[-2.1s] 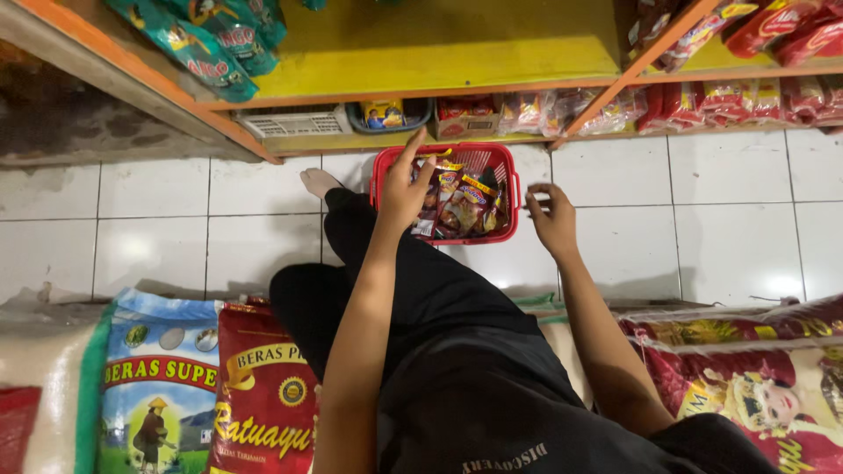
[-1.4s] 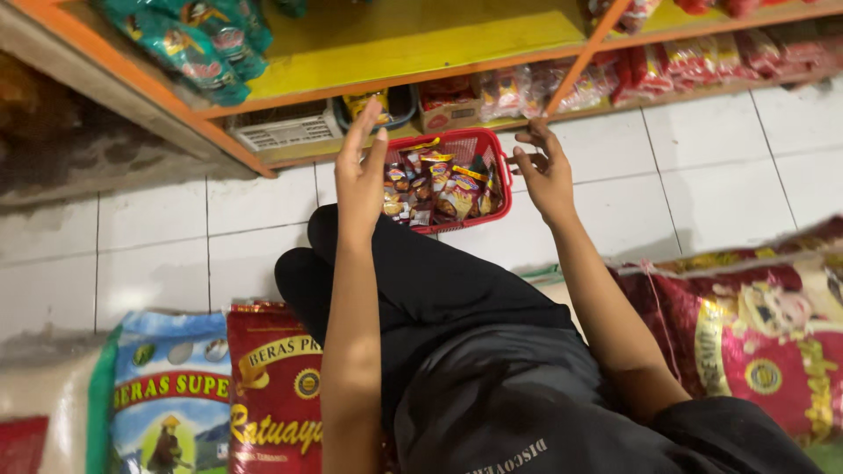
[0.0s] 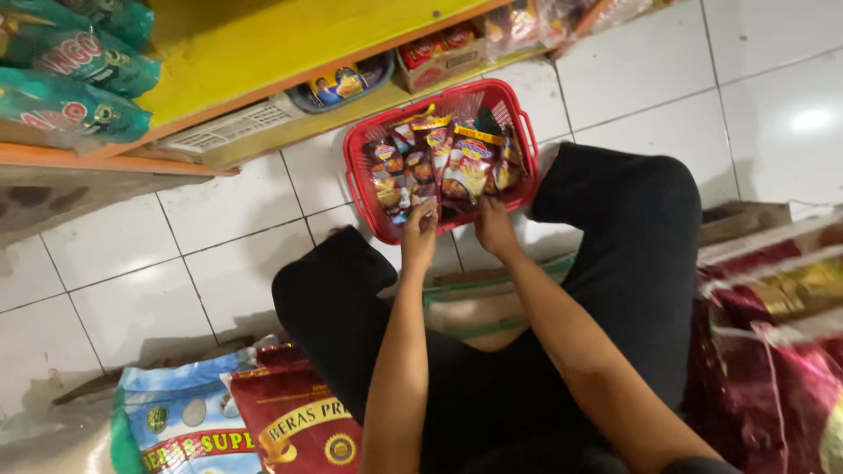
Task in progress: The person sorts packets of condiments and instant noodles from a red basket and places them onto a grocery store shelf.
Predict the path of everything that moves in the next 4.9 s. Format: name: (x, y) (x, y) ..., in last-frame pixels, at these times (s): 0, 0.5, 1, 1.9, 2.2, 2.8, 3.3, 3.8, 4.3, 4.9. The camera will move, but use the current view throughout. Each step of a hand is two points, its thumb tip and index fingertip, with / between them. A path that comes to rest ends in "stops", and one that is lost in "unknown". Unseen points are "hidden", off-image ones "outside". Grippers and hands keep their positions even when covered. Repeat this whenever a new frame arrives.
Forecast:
maroon Sedaap pouch: (468, 169) (463, 153) (467, 179) (445, 246) (462, 268) (517, 195) outside outside outside hidden
left hand: (435, 213)/(431, 201) (424, 217)/(423, 206) (427, 215)/(417, 204) (439, 251)/(438, 235) (439, 256)/(442, 245) (461, 193)/(478, 188) outside outside outside (415, 167)/(422, 161)
right hand: (477, 213)/(479, 193) (459, 199)/(463, 185) (480, 203)/(476, 193) (507, 299)/(496, 272) (495, 259)/(489, 238) (557, 163)/(559, 150) (616, 21)/outside (599, 14)/outside (606, 20)/outside (519, 117)/(535, 70)

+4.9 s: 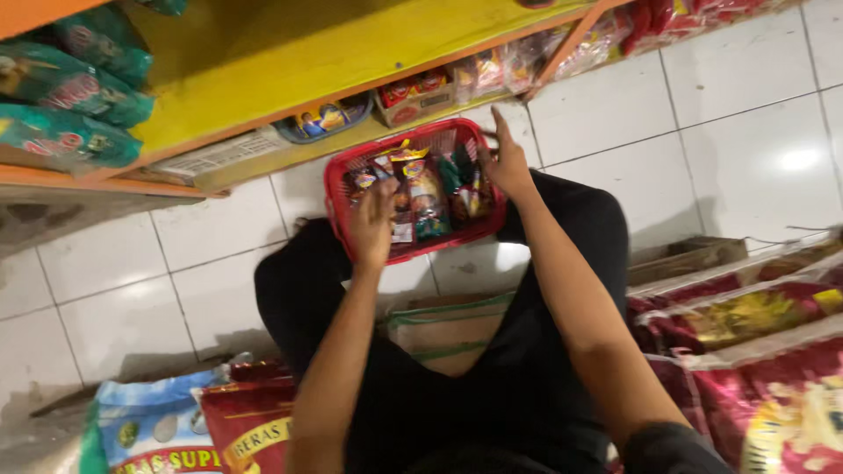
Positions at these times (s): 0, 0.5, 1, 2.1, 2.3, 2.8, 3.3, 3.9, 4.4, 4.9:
maroon Sedaap pouch: (398, 211) (398, 211) (400, 203) (447, 257) (457, 226) (540, 102) (641, 46) (593, 51) outside outside
left hand: (382, 191)/(391, 185) (367, 214)/(371, 207) (377, 223)/(377, 218) (412, 235)/(421, 213) (443, 234)/(439, 219) (508, 116)/(502, 112) (561, 7)/outside (541, 92)/(512, 54) (536, 18)/(521, 12) (555, 4)/outside
right hand: (481, 151)/(495, 111) (438, 204)/(443, 195) (411, 221)/(413, 221) (482, 245)/(494, 248) (497, 217)/(510, 223) (539, 119)/(538, 98) (620, 72)/(610, 65) (587, 74)/(593, 62) (562, 64)/(641, 6) (563, 61)/(619, 8)

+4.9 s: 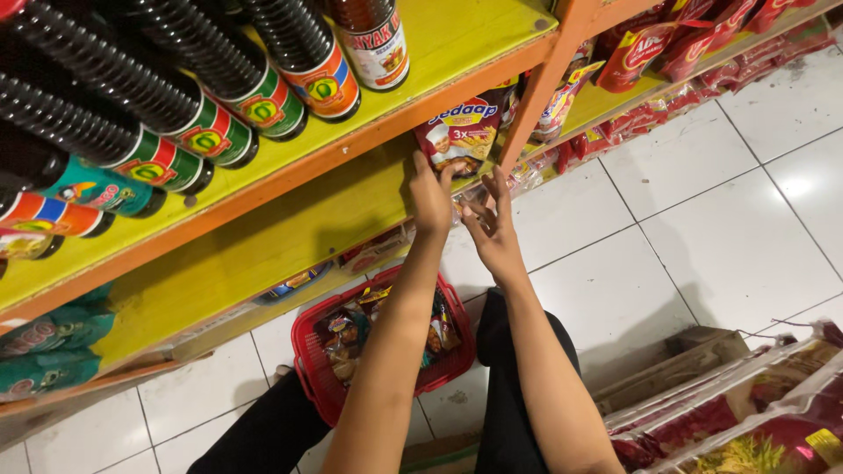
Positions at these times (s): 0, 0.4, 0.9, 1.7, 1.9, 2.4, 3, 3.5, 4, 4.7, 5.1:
maroon Sedaap pouch: (464, 133) (479, 123) stops
maroon Sedaap pouch: (441, 330) (441, 330) (441, 330) (395, 317) (361, 345) (318, 340) (329, 336) (380, 251) (396, 156) (390, 142) (390, 142)
maroon Sedaap pouch: (388, 291) (388, 291) (388, 291) (388, 291) (388, 291) (393, 291) (405, 326) (447, 293) (441, 284) (424, 326) (388, 231)
left hand: (456, 163)/(427, 158) (455, 170)/(416, 142) (395, 334)/(380, 324) (373, 341)/(343, 315) (360, 353)/(344, 332) (317, 348)/(315, 346) (322, 347)/(323, 342) (361, 259)/(361, 265) (389, 171)/(358, 151) (446, 337)/(431, 320) (396, 256)/(393, 249)
right hand: (466, 212)/(499, 168) (468, 215)/(495, 171) (442, 287)/(443, 275) (410, 331)/(401, 323) (387, 329)/(389, 330) (396, 287)/(395, 264) (425, 319)/(424, 315) (466, 301)/(469, 300) (466, 293)/(463, 287) (436, 305)/(432, 299) (473, 253)/(508, 222)

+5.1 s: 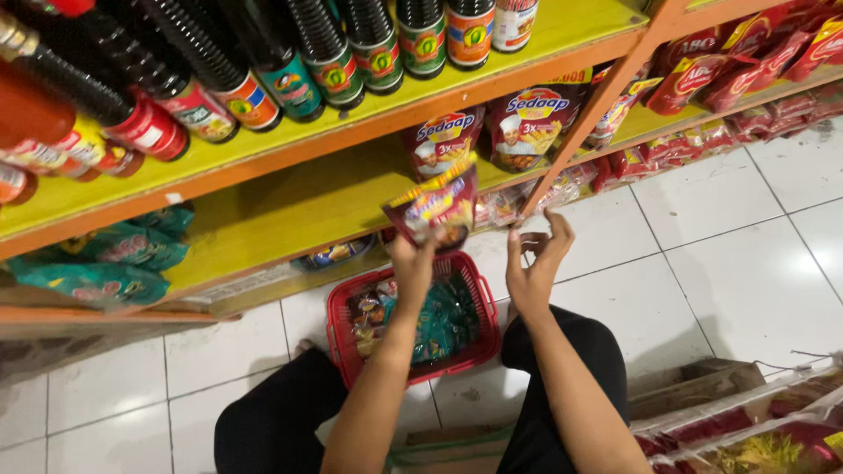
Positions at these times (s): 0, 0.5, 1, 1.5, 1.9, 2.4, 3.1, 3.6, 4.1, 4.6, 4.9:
maroon Sedaap pouch: (436, 209) (444, 170) (455, 152) (478, 143) stops
maroon Sedaap pouch: (396, 273) (396, 273) (396, 273) (396, 273) (396, 273) (396, 273) (379, 269) (386, 292) (312, 313) (288, 317) (289, 314)
maroon Sedaap pouch: (369, 320) (369, 320) (369, 320) (369, 320) (369, 320) (369, 320) (369, 320) (369, 320) (369, 320) (366, 298) (375, 302)
left hand: (439, 232)/(435, 228) (444, 190)/(429, 173) (454, 168)/(435, 156) (468, 171)/(417, 144) (394, 297)/(372, 276) (330, 314)/(333, 304) (350, 308)/(347, 299) (367, 325)/(341, 293) (323, 321)/(316, 325) (300, 327)/(297, 328) (301, 322)/(298, 324)
right hand: (512, 235)/(548, 211) (507, 233)/(526, 211) (492, 233)/(509, 213) (495, 226)/(510, 206) (485, 244)/(490, 231) (420, 285)/(427, 263) (390, 275)/(382, 259) (414, 293)/(397, 291) (381, 259)/(379, 252) (356, 296)/(371, 279) (381, 286)/(377, 293)

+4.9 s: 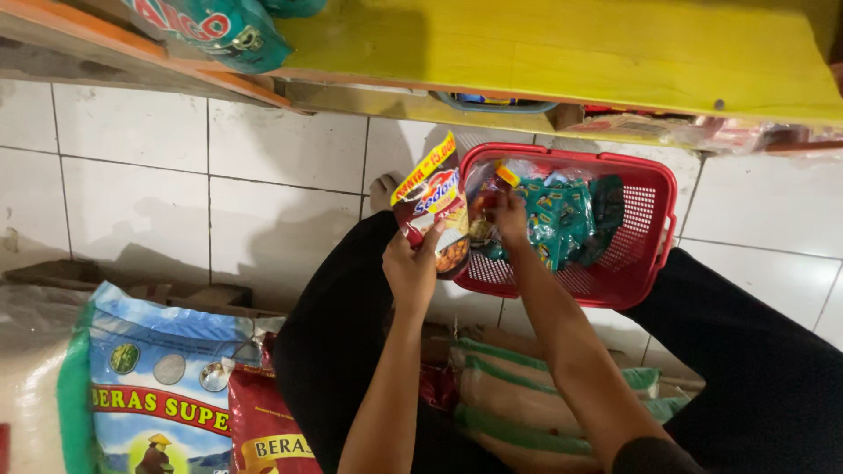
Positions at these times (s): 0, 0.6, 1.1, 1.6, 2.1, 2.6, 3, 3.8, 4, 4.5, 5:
maroon Sedaap pouch: (435, 211) (456, 205) (616, 224) outside outside outside hidden hidden hidden hidden hidden
maroon Sedaap pouch: (490, 204) (514, 212) (729, 222) outside outside (810, 219) outside outside outside outside outside
left hand: (440, 223)/(428, 221) (457, 220)/(448, 226) (575, 231)/(569, 228) outside outside/(840, 113) (742, 202)/(720, 183) (826, 59)/outside (823, 71)/outside (801, 71)/outside (570, 238)/(534, 190) (483, 275)/(449, 231)
right hand: (502, 186)/(489, 191) (523, 216)/(523, 209) (751, 232)/(739, 220) outside outside outside outside outside outside (721, 209)/(715, 194) (652, 238)/(709, 220)

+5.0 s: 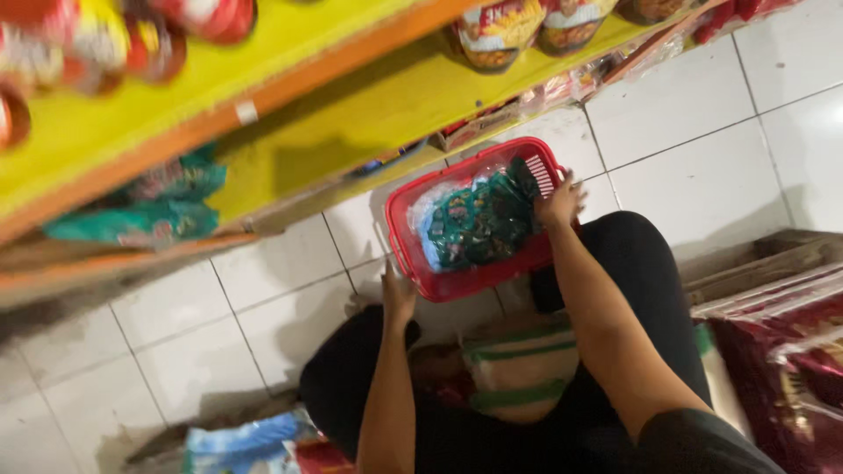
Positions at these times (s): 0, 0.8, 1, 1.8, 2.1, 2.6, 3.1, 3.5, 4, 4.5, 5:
red plastic basket: (477, 219) (384, 243) (378, 241) (369, 246) stops
bunch of green sachets: (474, 224) (474, 224) (474, 224) (387, 245) (388, 235) (391, 228) (384, 253) (380, 319) (366, 320) (375, 303) (385, 297)
left hand: (423, 274)/(385, 251) (339, 268)/(298, 250) (332, 272)/(294, 248) (330, 266)/(326, 248) (336, 253)/(331, 237) (344, 254)/(338, 242) (335, 253)/(328, 241) (309, 307)/(355, 293) (322, 329)/(336, 311) (344, 308)/(354, 291) (353, 302)/(360, 285)
right hand: (537, 198)/(567, 168) (464, 220)/(470, 217) (450, 226)/(469, 205) (411, 249)/(423, 235) (400, 240)/(412, 236) (384, 227)/(398, 231) (392, 257)/(394, 255) (361, 354)/(359, 340) (348, 368)/(362, 343) (363, 332)/(375, 320) (381, 318)/(394, 307)

